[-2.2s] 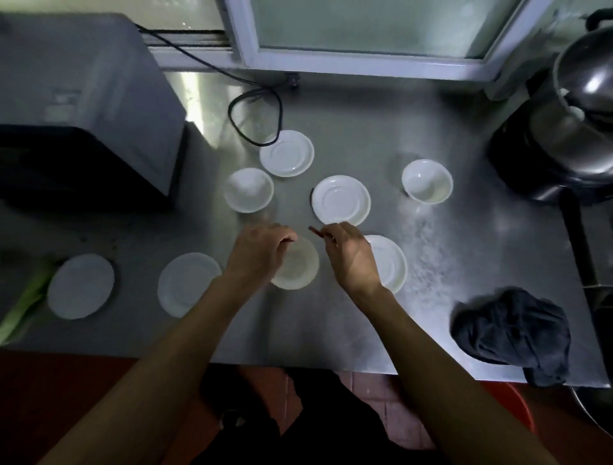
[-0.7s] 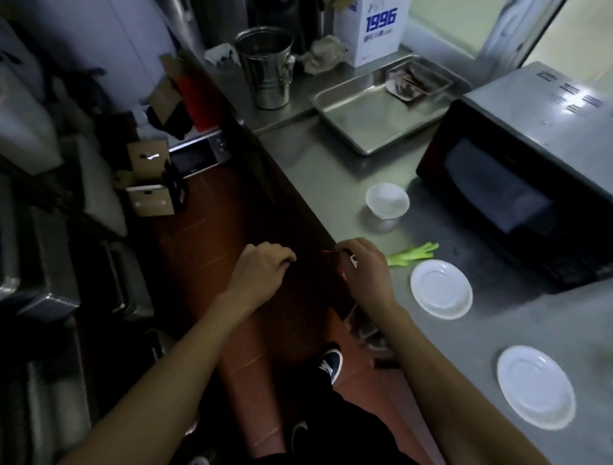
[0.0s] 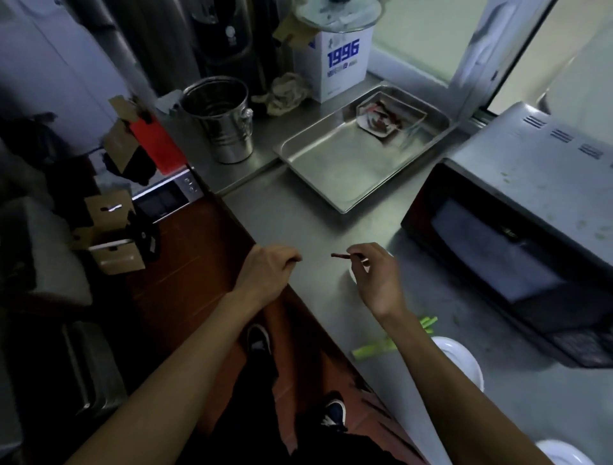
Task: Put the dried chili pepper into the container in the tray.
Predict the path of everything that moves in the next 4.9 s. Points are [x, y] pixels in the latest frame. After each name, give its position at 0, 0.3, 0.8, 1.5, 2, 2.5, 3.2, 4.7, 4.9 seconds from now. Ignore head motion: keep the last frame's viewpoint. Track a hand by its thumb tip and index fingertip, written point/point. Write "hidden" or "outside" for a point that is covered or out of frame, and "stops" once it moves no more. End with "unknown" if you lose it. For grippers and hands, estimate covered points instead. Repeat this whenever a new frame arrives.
dried red chili pepper: [293, 259] [299, 202] [318, 159] [338, 145] [363, 98] [379, 106] [372, 106] hidden hidden
dried red chili pepper: [344, 256] [345, 208] [346, 164] [376, 151] [384, 132] [392, 112] [382, 107] hidden hidden
left hand: [293, 260]/[298, 258] [300, 204]/[306, 204] [317, 163]/[322, 166] [337, 148]/[342, 152] [365, 105]/[370, 102] [378, 112]/[385, 110] [360, 107]/[364, 106] [380, 264]/[398, 259] [401, 330]/[420, 329]
right hand: [356, 258]/[348, 253] [352, 210]/[345, 204] [353, 168]/[352, 162] [383, 156]/[383, 149] [389, 137]/[391, 130] [396, 115]/[398, 111] [386, 109]/[386, 105] [402, 322]/[420, 312] [424, 407]/[452, 403]

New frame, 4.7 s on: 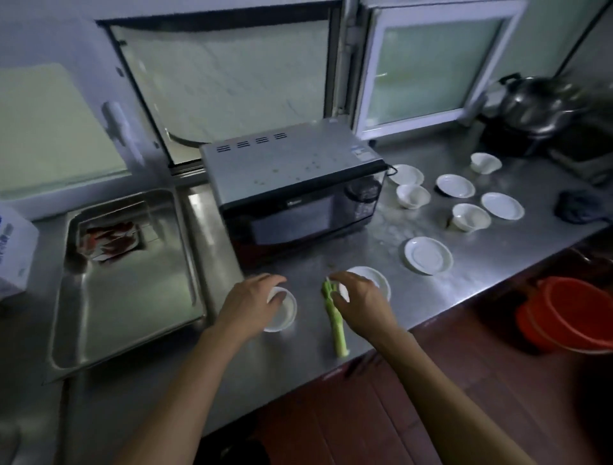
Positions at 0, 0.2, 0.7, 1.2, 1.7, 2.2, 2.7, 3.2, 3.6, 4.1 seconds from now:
left hand: [284, 292]/[285, 277] [342, 297]/[343, 283] [424, 280]/[426, 272] [454, 247]/[455, 242] [491, 238]/[489, 233] [494, 225]/[489, 218] [467, 208]/[458, 200] [462, 211]/[456, 206] [455, 210]/[451, 214] [450, 213]/[444, 215]
right hand: [335, 294]/[331, 279] [395, 303]/[393, 284] [475, 304]/[470, 287] [498, 266]/[497, 254] [534, 250]/[531, 240] [541, 236]/[534, 227] [504, 211]/[498, 204] [485, 196]/[478, 192] [470, 195]/[460, 193] [462, 196]/[455, 194]

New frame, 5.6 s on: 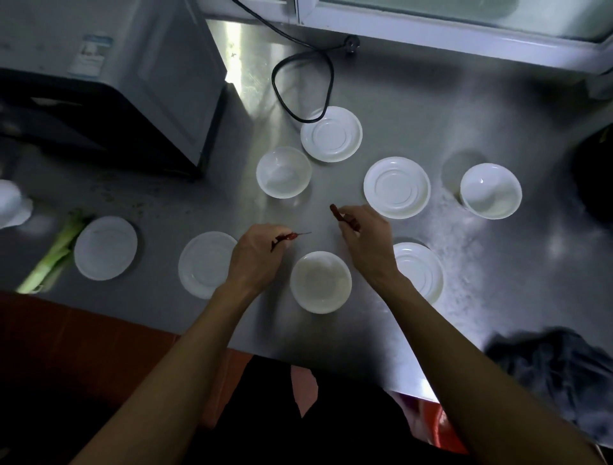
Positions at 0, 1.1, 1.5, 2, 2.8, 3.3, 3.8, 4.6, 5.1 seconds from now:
dried red chili pepper with thin stem: [286, 237] [5, 353] outside outside outside outside outside outside outside
curved dried red chili pepper: [342, 216] [62, 310] outside outside outside outside outside outside outside
left hand: [286, 238]/[292, 238] outside outside outside outside outside outside outside outside
right hand: [341, 221]/[340, 212] [44, 337]/[11, 332] outside outside outside outside outside outside outside

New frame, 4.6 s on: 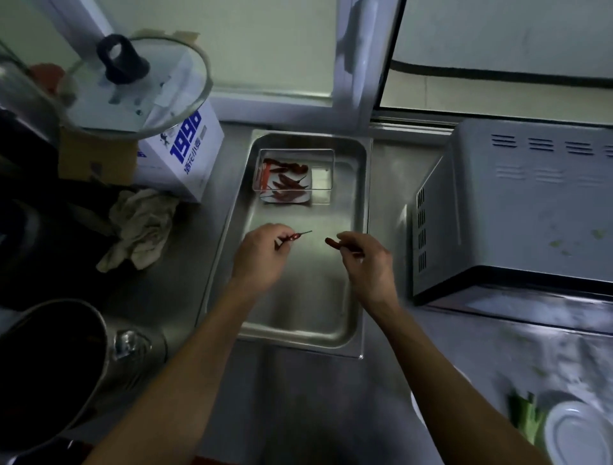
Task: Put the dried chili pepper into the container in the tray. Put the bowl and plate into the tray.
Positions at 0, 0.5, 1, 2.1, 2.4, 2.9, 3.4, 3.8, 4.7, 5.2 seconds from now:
dried red chili pepper with thin stem: [290, 238] [286, 175] [287, 178] hidden hidden hidden hidden hidden hidden hidden
curved dried red chili pepper: [338, 245] [319, 189] [308, 169] hidden hidden hidden hidden hidden hidden hidden
small white bowl: [426, 398] [426, 398] [426, 398] [426, 398] [426, 398] [426, 398] [426, 398] [426, 398] [468, 398] outside
left hand: [289, 244]/[295, 234] [282, 177]/[288, 168] [279, 180]/[284, 173] [288, 246]/[291, 235] [323, 286]/[327, 271] [428, 422]/[433, 403] outside outside [480, 448]/[500, 388] outside
right hand: [346, 251]/[341, 235] [325, 196]/[322, 180] [314, 174]/[311, 161] [325, 258]/[331, 241] [356, 317]/[361, 301] outside/[483, 447] outside outside outside/[542, 462] outside

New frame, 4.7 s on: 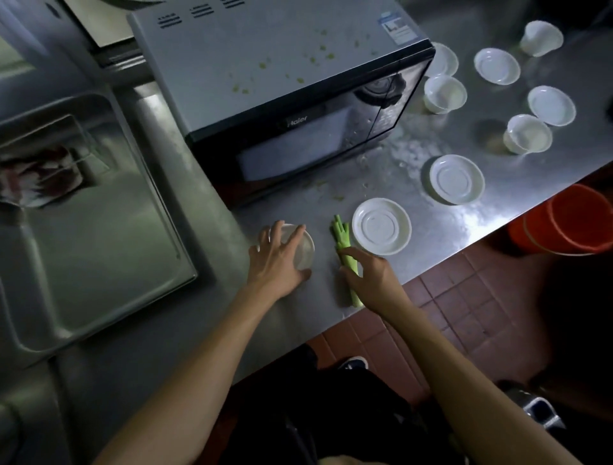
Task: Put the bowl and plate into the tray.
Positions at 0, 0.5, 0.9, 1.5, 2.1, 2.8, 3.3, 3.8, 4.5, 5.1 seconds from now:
small white bowl: [291, 248] [409, 223] [507, 220] [517, 187] [486, 143] [478, 158] [444, 217] [395, 348] [301, 458] [186, 365]
small white bowl: [528, 134] [528, 134] [528, 134] [528, 134] [521, 136] [497, 138] [466, 177] [421, 265] [305, 359] [216, 277]
left hand: [309, 274]/[301, 226] [431, 248]/[430, 200] [532, 248]/[534, 200] [542, 209]/[542, 166] [518, 157]/[507, 119] [519, 158]/[492, 130] [492, 208]/[450, 191] [446, 334]/[397, 336] [342, 430]/[280, 464] [229, 341]/[155, 349]
right hand: [343, 268]/[340, 253] [460, 249]/[457, 232] [570, 248]/[566, 230] [579, 214]/[578, 198] [532, 149]/[536, 120] [512, 148]/[499, 117] [488, 191]/[465, 153] [449, 300]/[414, 262] [335, 395]/[281, 369] [231, 312]/[184, 272]

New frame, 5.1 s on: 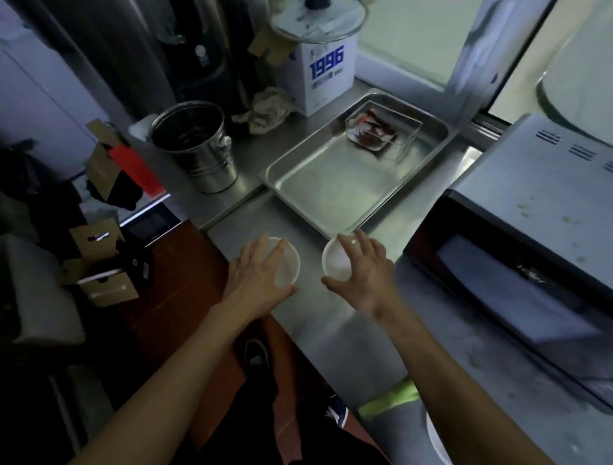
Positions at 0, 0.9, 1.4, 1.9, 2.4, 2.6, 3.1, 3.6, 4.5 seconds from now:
small white bowl: [276, 263] [329, 160] [344, 156] [339, 151] stops
small white bowl: [345, 259] [355, 173] [364, 168] [360, 151] [335, 144] [335, 147] stops
left hand: [300, 285]/[285, 236] [334, 169]/[339, 138] [347, 164]/[355, 136] [338, 144]/[343, 127] [310, 129]/[314, 127] [309, 135]/[313, 131] [306, 134]/[311, 129] [327, 175]/[339, 162] [368, 437]/[413, 428]
right hand: [322, 279]/[341, 234] [332, 179]/[362, 157] [342, 170]/[372, 151] [339, 152]/[367, 132] [317, 148]/[338, 127] [318, 150]/[338, 130] [327, 142]/[343, 133] [347, 191]/[365, 182] outside

